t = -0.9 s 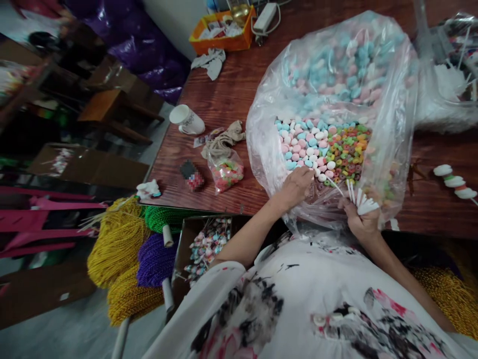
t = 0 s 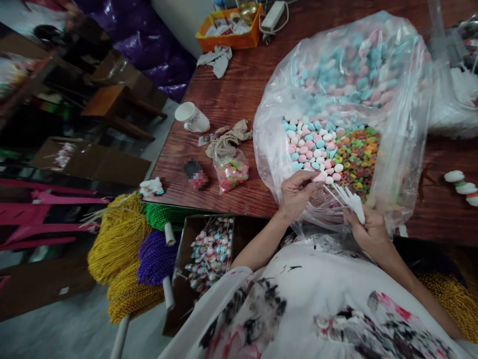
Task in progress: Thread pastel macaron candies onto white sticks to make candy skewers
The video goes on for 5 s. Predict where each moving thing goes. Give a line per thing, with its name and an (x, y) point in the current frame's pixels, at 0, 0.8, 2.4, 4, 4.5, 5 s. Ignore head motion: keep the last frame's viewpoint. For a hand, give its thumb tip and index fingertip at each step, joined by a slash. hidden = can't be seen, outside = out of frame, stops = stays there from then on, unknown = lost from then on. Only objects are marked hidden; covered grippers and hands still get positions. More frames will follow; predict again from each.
bundle of white sticks: (354, 203) (369, 208) (439, 228) (371, 211) hidden hidden
candy skewer with pink bottom candy: (332, 192) (339, 182) (394, 205) (347, 204) hidden hidden
left hand: (324, 186)/(320, 175) (337, 177)/(340, 170) (355, 179)/(353, 176) (362, 214)/(353, 204) (306, 171)/(312, 167) (316, 182)/(319, 176)
right hand: (348, 215)/(349, 223) (339, 211)/(337, 199) (383, 217)/(384, 220) (355, 218)/(355, 226) unknown

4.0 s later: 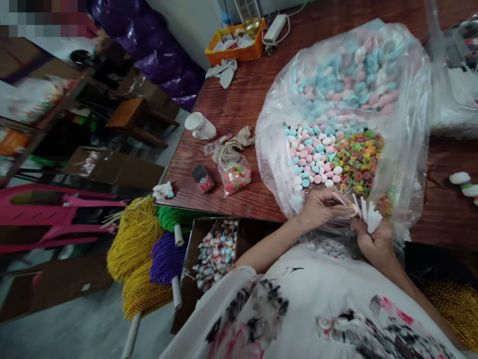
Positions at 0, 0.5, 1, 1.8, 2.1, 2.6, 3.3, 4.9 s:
bundle of white sticks: (370, 214) hidden hidden (358, 209) (363, 209) (351, 210) (357, 211) (400, 202)
candy skewer with pink bottom candy: (345, 206) hidden hidden (343, 203) (344, 202) (338, 201) (344, 202) (372, 193)
left hand: (358, 216)/(351, 207) (306, 174)/(312, 170) (316, 185)/(319, 179) (330, 191)/(327, 178) (329, 189)/(325, 179) (327, 197)/(337, 187) (342, 202)/(348, 184) (340, 188)/(344, 187)

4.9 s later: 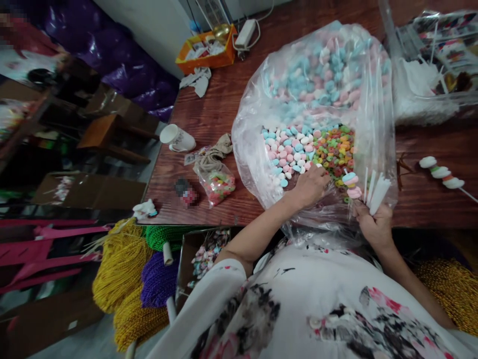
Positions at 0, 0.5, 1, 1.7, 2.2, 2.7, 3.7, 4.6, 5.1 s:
bundle of white sticks: (378, 192) (378, 193) (367, 198) (352, 204) (353, 205) (386, 185) (365, 192) (349, 204) (345, 204)
candy skewer with pink bottom candy: (353, 186) (353, 187) (343, 190) (328, 195) (330, 195) (352, 180) (340, 189) (328, 195) (325, 195)
left hand: (324, 186)/(327, 184) (324, 190)/(332, 184) (319, 182)/(319, 174) (312, 180)/(307, 176) (320, 187)/(315, 167) (299, 175)/(298, 168) (297, 175)/(301, 171) (315, 186)/(309, 177) (314, 190)/(306, 180)

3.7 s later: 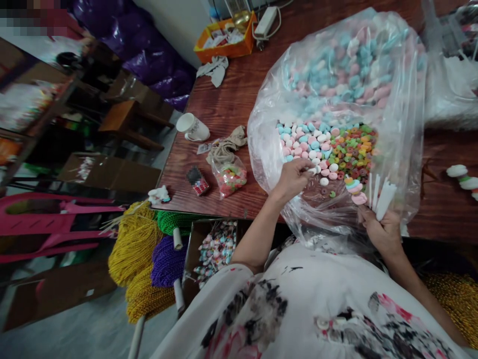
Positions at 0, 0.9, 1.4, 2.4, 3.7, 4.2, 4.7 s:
bundle of white sticks: (383, 196) (365, 207) (360, 207) (361, 204) (369, 203) (380, 203) (393, 203)
candy skewer with pink bottom candy: (356, 191) (345, 197) (341, 197) (334, 191) (361, 191) hidden hidden
left hand: (310, 173)/(316, 169) (332, 186)/(326, 176) (331, 191)/(323, 180) (320, 189)/(328, 178) (346, 184)/(356, 172) (322, 207)/(328, 207) (299, 182)/(300, 182)
right hand: (361, 208)/(364, 220) (355, 216)/(351, 218) (354, 218)/(350, 220) (342, 212)/(339, 217) (360, 211)/(355, 213) unknown

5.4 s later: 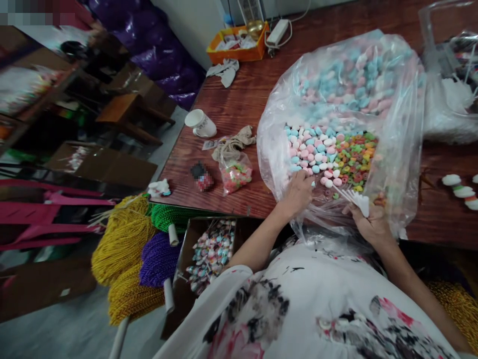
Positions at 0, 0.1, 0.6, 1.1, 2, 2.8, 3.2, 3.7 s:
bundle of white sticks: (358, 201) (348, 203) (352, 203) (356, 207) (361, 202) (368, 204) (361, 208) (363, 210)
candy skewer with blue bottom candy: hidden hidden (332, 191) (336, 193) (340, 191) (340, 185) (336, 191) (338, 193)
left hand: (308, 188)/(315, 184) (314, 187)/(317, 185) (327, 188)/(323, 177) (328, 186)/(332, 182) (336, 183)/(339, 173) (340, 181)/(334, 171) (333, 177)/(333, 172) (334, 183)/(336, 178)
right hand: (349, 207)/(346, 213) (347, 210)/(343, 215) (351, 212)/(346, 216) (346, 212)/(339, 216) (341, 210)/(335, 205) (344, 208)/(338, 202) (343, 213)/(337, 215) (343, 213)/(336, 210)

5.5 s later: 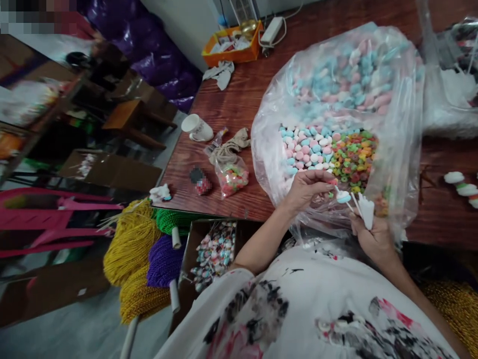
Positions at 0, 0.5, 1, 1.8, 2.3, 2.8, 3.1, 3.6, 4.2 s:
bundle of white sticks: (365, 209) (363, 208) (362, 205) (349, 215) (368, 203) (365, 209) (364, 211) (367, 211) (357, 208)
candy skewer with blue bottom candy: (344, 197) (340, 196) (338, 198) (331, 205) (354, 201) (352, 203) (350, 203) (353, 204) (345, 202)
left hand: (333, 186)/(331, 179) (329, 186)/(332, 180) (325, 191)/(333, 185) (340, 213)/(336, 183) (298, 157)/(301, 159) (303, 154)/(306, 152) (307, 153)/(310, 149) (307, 153)/(310, 145) (307, 191)/(314, 188)
right hand: (350, 216)/(348, 218) (347, 215)/(346, 221) (347, 214)/(343, 216) (346, 220)/(341, 227) (355, 213)/(360, 225) (354, 216)/(357, 224) (353, 215)/(354, 225) (356, 216)/(353, 221) (350, 215)/(350, 222)

